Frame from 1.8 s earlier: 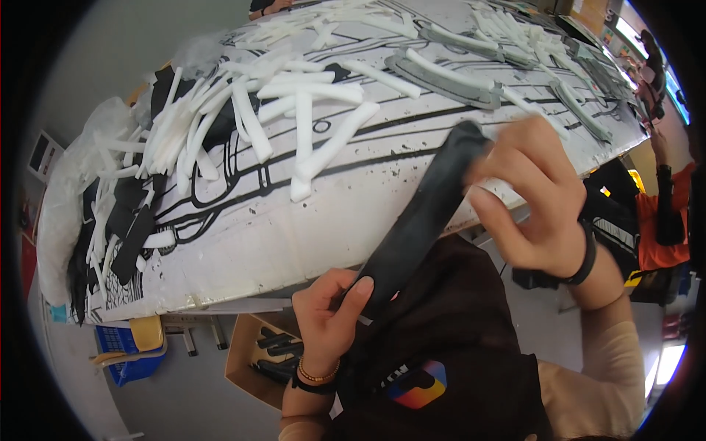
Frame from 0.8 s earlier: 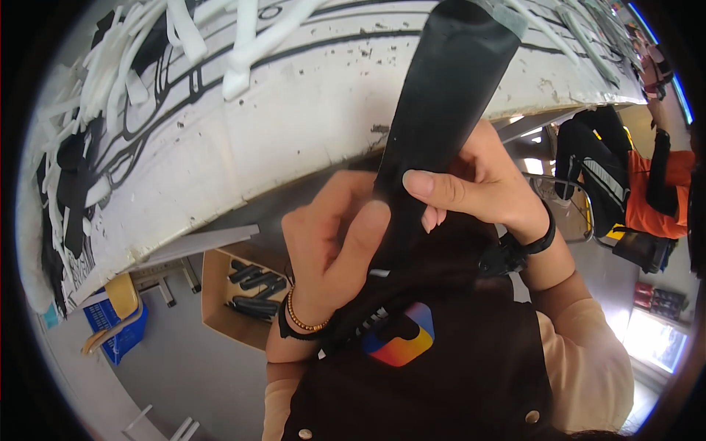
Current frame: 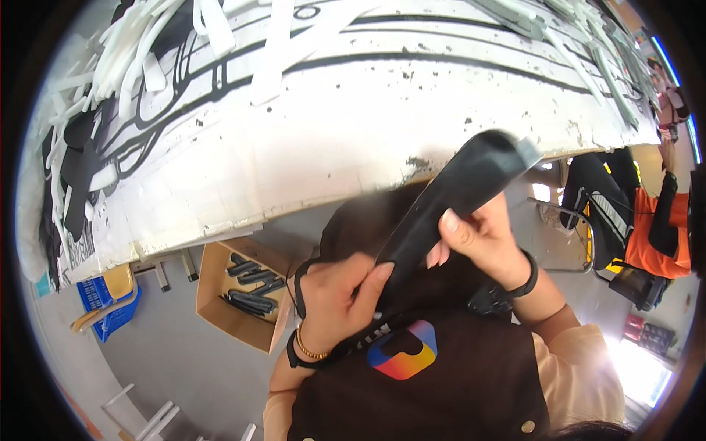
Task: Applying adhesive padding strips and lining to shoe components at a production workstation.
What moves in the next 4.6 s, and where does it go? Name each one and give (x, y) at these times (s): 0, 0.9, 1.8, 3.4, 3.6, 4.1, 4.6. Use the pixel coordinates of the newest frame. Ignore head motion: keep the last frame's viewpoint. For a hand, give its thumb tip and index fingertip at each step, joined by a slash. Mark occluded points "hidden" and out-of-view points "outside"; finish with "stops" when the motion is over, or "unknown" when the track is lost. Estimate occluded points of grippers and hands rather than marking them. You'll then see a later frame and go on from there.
black padded shoe strip: (443, 209) (460, 221) (454, 237) (462, 238) (453, 234) (455, 231) (466, 211)
left hand: (388, 263)/(368, 279) (396, 224)/(401, 183) (428, 197)/(416, 171) (410, 182)/(388, 201) (411, 182)/(385, 200) (424, 167)/(415, 168) (423, 163)/(404, 176)
right hand: (435, 215)/(429, 215) (463, 216)/(441, 203) (439, 225)/(432, 188) (445, 230)/(466, 220) (451, 246)/(469, 229) (446, 242)/(467, 225) (457, 211)/(440, 208)

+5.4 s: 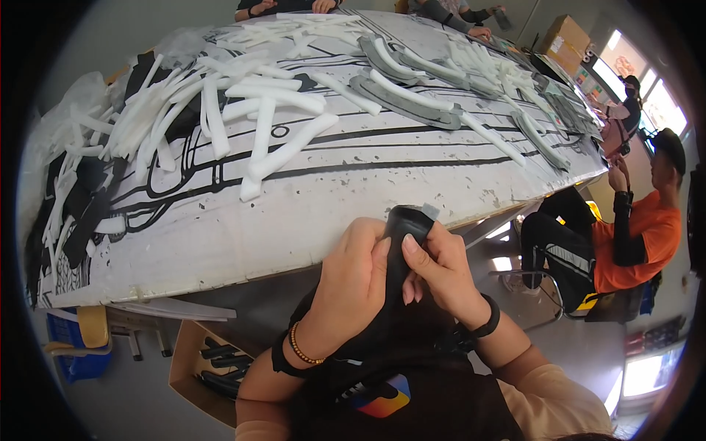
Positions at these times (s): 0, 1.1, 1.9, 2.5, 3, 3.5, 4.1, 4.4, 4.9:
black padded shoe strip: (397, 276) (425, 234) (410, 238) (404, 255) (350, 299) (306, 355) (214, 350) (214, 350) hidden
left hand: (387, 240)/(385, 238) (363, 282)/(351, 280) (315, 267)/(339, 273) (324, 267)/(337, 274) (252, 309)/(275, 295) (216, 361)/(225, 358) outside outside outside
right hand: (404, 236)/(392, 235) (481, 184)/(462, 174) (395, 240)/(376, 244) (394, 257)/(370, 268) unknown

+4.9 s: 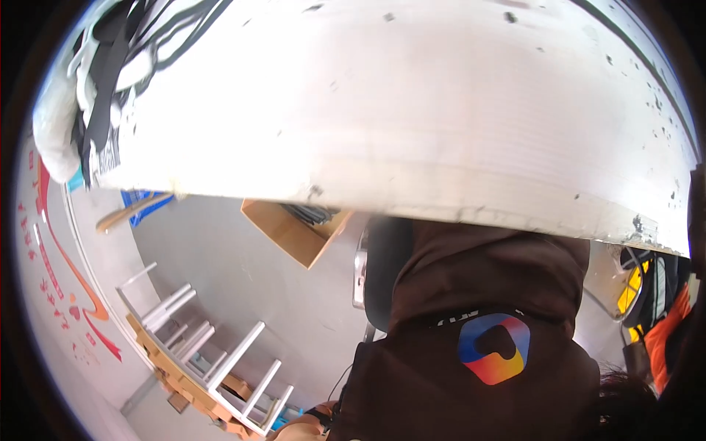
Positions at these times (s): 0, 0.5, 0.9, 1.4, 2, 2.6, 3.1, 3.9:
left hand: (315, 376)/(313, 362) (290, 348)/(293, 333) (285, 349)/(289, 334) (293, 342)/(299, 328) (290, 362)/(296, 346) (310, 378)/(317, 362) (351, 326)/(365, 309) (608, 320)/(615, 322)
right hand: (582, 288)/(580, 294) (545, 341)/(543, 347) (523, 362)/(521, 368) (508, 381)/(508, 386) (498, 369)/(502, 374) (497, 364)/(503, 368) (501, 347)/(509, 351) (499, 379)/(495, 384)

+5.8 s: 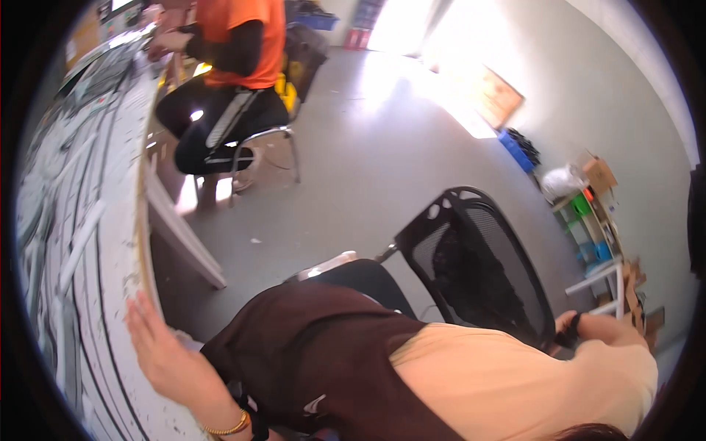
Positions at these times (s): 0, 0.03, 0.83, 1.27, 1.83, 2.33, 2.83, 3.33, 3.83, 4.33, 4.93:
left hand: (157, 345)/(136, 293) (158, 342)/(137, 290) (156, 341)/(139, 290) (160, 347)/(140, 295) (158, 347)/(139, 295) (155, 359)/(136, 303) (157, 346)/(143, 307) (160, 340)/(143, 301) (160, 344)/(144, 303) (157, 347)/(145, 303) (154, 346)/(146, 302)
right hand: (552, 354)/(542, 360) (550, 356)/(540, 361) (556, 323)/(556, 331) (562, 330)/(559, 339) (561, 347)/(554, 354) (533, 370)/(526, 362) (527, 360)/(527, 350) (520, 363)/(516, 348) (528, 366)/(513, 359) (536, 373)/(527, 370) (572, 319)/(555, 324)

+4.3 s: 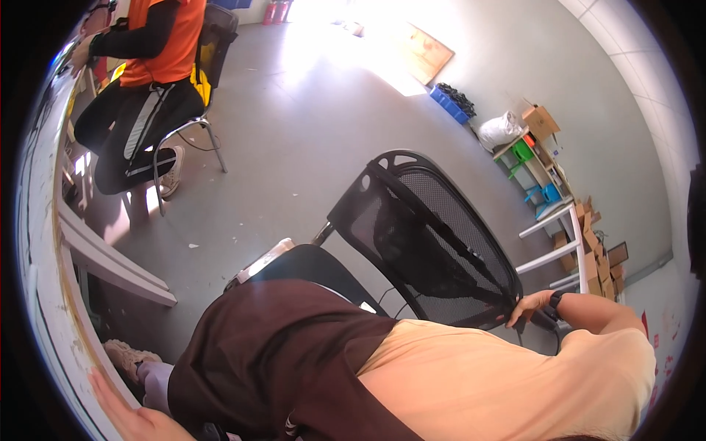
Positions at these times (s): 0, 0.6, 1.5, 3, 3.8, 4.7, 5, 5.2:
left hand: (124, 410)/(96, 370) (121, 410)/(96, 369) (126, 416)/(92, 369) (135, 392)/(103, 362) outside outside outside outside
right hand: (509, 327)/(500, 324) (538, 270)/(520, 276) (514, 198)/(516, 210) (267, 197)/(272, 189) (201, 82)/(186, 94) (460, 16)/(453, 13) (327, 78)/(319, 83) (446, 151)/(444, 163)

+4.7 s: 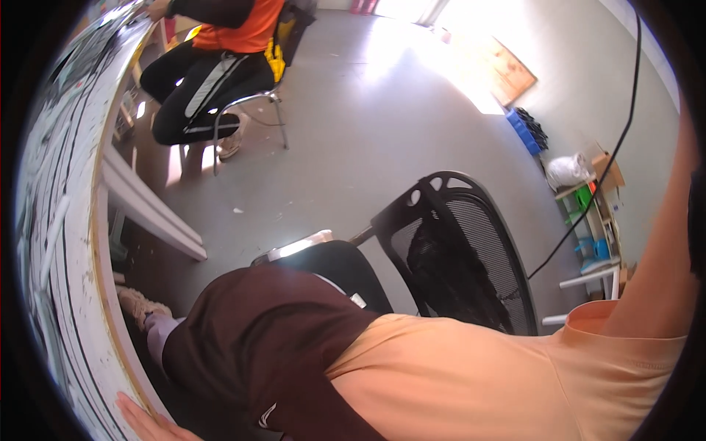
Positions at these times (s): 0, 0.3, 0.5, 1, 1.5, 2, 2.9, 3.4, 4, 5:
grey shoe lining piece with white foam strip: hidden hidden hidden hidden hidden hidden hidden (124, 435) outside outside
left hand: (150, 411)/(122, 394) (147, 409)/(122, 389) (150, 403)/(126, 382) (152, 411)/(123, 389) (159, 416)/(126, 392) (151, 414)/(122, 390) outside outside (195, 435)/(149, 433) outside
right hand: (546, 42)/(539, 37) (401, 80)/(394, 83) (509, 184)/(505, 195) (530, 347)/(523, 360) (589, 158)/(587, 163) outside (68, 325)/(52, 333) (151, 422)/(142, 428) (159, 423)/(147, 437) (160, 390)/(150, 413)

